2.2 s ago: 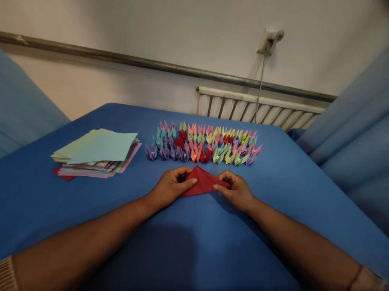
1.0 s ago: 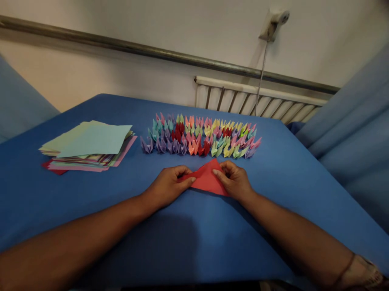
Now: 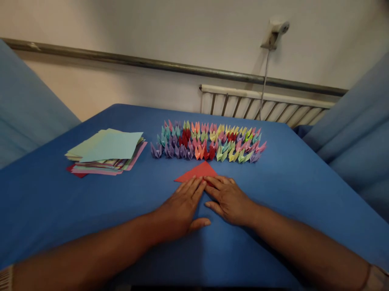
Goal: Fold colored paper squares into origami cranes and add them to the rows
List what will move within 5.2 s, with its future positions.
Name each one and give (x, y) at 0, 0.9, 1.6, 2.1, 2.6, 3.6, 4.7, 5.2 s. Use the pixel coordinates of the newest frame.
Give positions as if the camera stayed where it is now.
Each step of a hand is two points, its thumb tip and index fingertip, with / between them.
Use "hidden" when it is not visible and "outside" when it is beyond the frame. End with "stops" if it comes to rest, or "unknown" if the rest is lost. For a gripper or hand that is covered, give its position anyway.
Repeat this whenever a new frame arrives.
red origami paper: (201, 172) (207, 176) (204, 175) (205, 176) (207, 175) (213, 186) (208, 174) (207, 178)
left hand: (210, 224)/(207, 187) (208, 218)/(209, 182) (189, 198)/(173, 186) (196, 182)/(195, 163) (201, 179)/(202, 174) (204, 214)/(214, 188) (215, 220)/(217, 181) (210, 220)/(204, 179)
right hand: (205, 205)/(201, 186) (230, 200)/(230, 198) (219, 196)/(222, 190) (215, 189)/(216, 169) (219, 186)/(219, 168) (222, 182)/(223, 169) (204, 209)/(206, 178) (205, 210)/(212, 177)

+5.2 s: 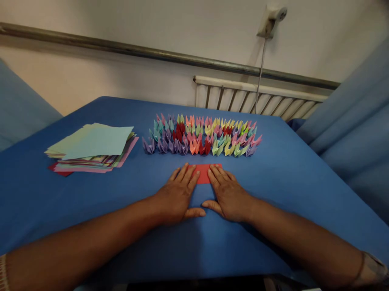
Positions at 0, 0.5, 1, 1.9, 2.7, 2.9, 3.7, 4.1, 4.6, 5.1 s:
red origami paper: (202, 174) (205, 173) (206, 173) (205, 175) (212, 177) (205, 180) (205, 171) (209, 171) (205, 170) (204, 170)
left hand: (206, 215)/(199, 175) (206, 219)/(204, 176) (201, 192)/(202, 173) (196, 182)/(202, 167) (194, 184)/(201, 181) (193, 186)/(200, 180) (195, 175)/(196, 174) (204, 191)/(207, 166) (208, 210)/(206, 175) (200, 224)/(202, 185)
right hand: (201, 205)/(207, 172) (201, 205)/(208, 171) (216, 176)/(221, 162) (213, 176)/(216, 157) (231, 171)/(219, 162) (223, 179)/(210, 177) (214, 178)/(215, 178) (217, 174)/(219, 158) (199, 198)/(206, 169) (200, 213)/(205, 179)

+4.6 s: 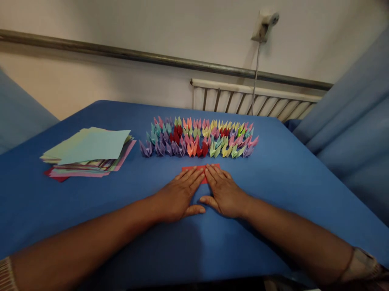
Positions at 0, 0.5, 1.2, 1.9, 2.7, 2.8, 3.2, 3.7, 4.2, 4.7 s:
red origami paper: (203, 172) (202, 172) (202, 173) (204, 166) (201, 163) (201, 167) (200, 167) (201, 168) (203, 169) (203, 171)
left hand: (206, 212)/(204, 177) (199, 227)/(200, 187) (199, 182)/(191, 166) (196, 171)/(194, 162) (192, 167)/(189, 163) (194, 170)/(190, 166) (194, 171)/(189, 175) (194, 172)/(196, 169) (191, 175)/(194, 165) (192, 180)/(200, 174)
right hand: (198, 201)/(204, 171) (199, 216)/(203, 181) (211, 176)/(214, 157) (216, 165)/(219, 164) (215, 167)/(215, 171) (215, 167)/(216, 172) (213, 171)/(212, 174) (214, 167)/(213, 173) (214, 169)/(212, 174) (213, 172)/(210, 177)

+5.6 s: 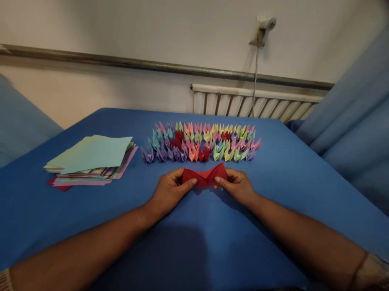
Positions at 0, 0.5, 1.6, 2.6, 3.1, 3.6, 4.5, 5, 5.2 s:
red origami paper: (205, 178) (204, 175) (212, 178) (210, 178) (208, 179) (205, 174) (212, 188) (211, 186) (210, 182)
left hand: (199, 179)/(196, 178) (195, 176)/(193, 173) (191, 190)/(203, 180) (191, 187)/(199, 183) (193, 186)/(202, 176) (198, 180)/(192, 169) (204, 188)/(204, 185) (204, 189)/(202, 186) (202, 188)/(199, 187)
right hand: (214, 178)/(213, 182) (217, 179)/(211, 182) (216, 176)/(214, 184) (216, 176)/(215, 182) (214, 180)/(212, 187) (216, 178)/(218, 188) (208, 194)/(205, 194) (209, 216)/(197, 185) (208, 200)/(200, 191)

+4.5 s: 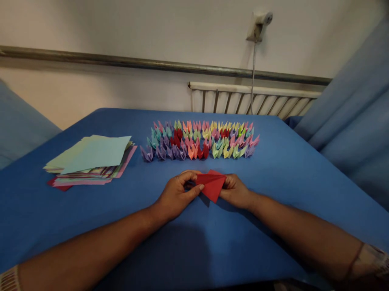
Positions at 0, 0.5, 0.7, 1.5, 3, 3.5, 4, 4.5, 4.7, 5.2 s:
red origami paper: (211, 185) (210, 184) (209, 179) (210, 174) (210, 173) (209, 174) (210, 174) (209, 173) (209, 173) (206, 178)
left hand: (204, 185)/(204, 183) (203, 187)/(202, 184) (202, 185)/(198, 185) (205, 171)/(204, 169) (206, 182)/(209, 177) (204, 176)/(202, 179) (213, 190)/(211, 181) (206, 185)/(208, 182) (204, 183)/(207, 182) (197, 180)/(204, 178)
right hand: (208, 191)/(205, 192) (209, 212)/(196, 183) (207, 197)/(200, 188) (217, 172)/(221, 178) (217, 181)/(214, 177) (216, 175)/(218, 177) (220, 175)/(218, 176) (217, 179)/(216, 181) (215, 174)/(208, 161) (214, 184)/(207, 182)

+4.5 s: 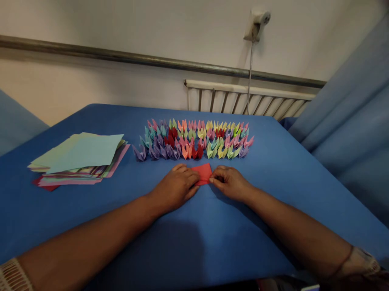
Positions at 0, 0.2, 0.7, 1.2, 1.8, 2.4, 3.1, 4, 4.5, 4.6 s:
red origami paper: (203, 174) (202, 173) (200, 179) (205, 181) (206, 184) (205, 184) (202, 181) (201, 175) stops
left hand: (199, 186)/(202, 183) (197, 184)/(200, 183) (191, 181)/(198, 179) (200, 188)/(206, 183) (205, 197)/(203, 190) (201, 190)/(202, 191) (198, 184)/(200, 183) (203, 189)/(202, 188) stops
right hand: (211, 179)/(210, 182) (209, 174)/(203, 162) (207, 185)/(201, 183) (211, 178)/(208, 180) (215, 187)/(210, 184) (208, 181)/(209, 181) (208, 190)/(208, 186) (203, 186)/(204, 185) stops

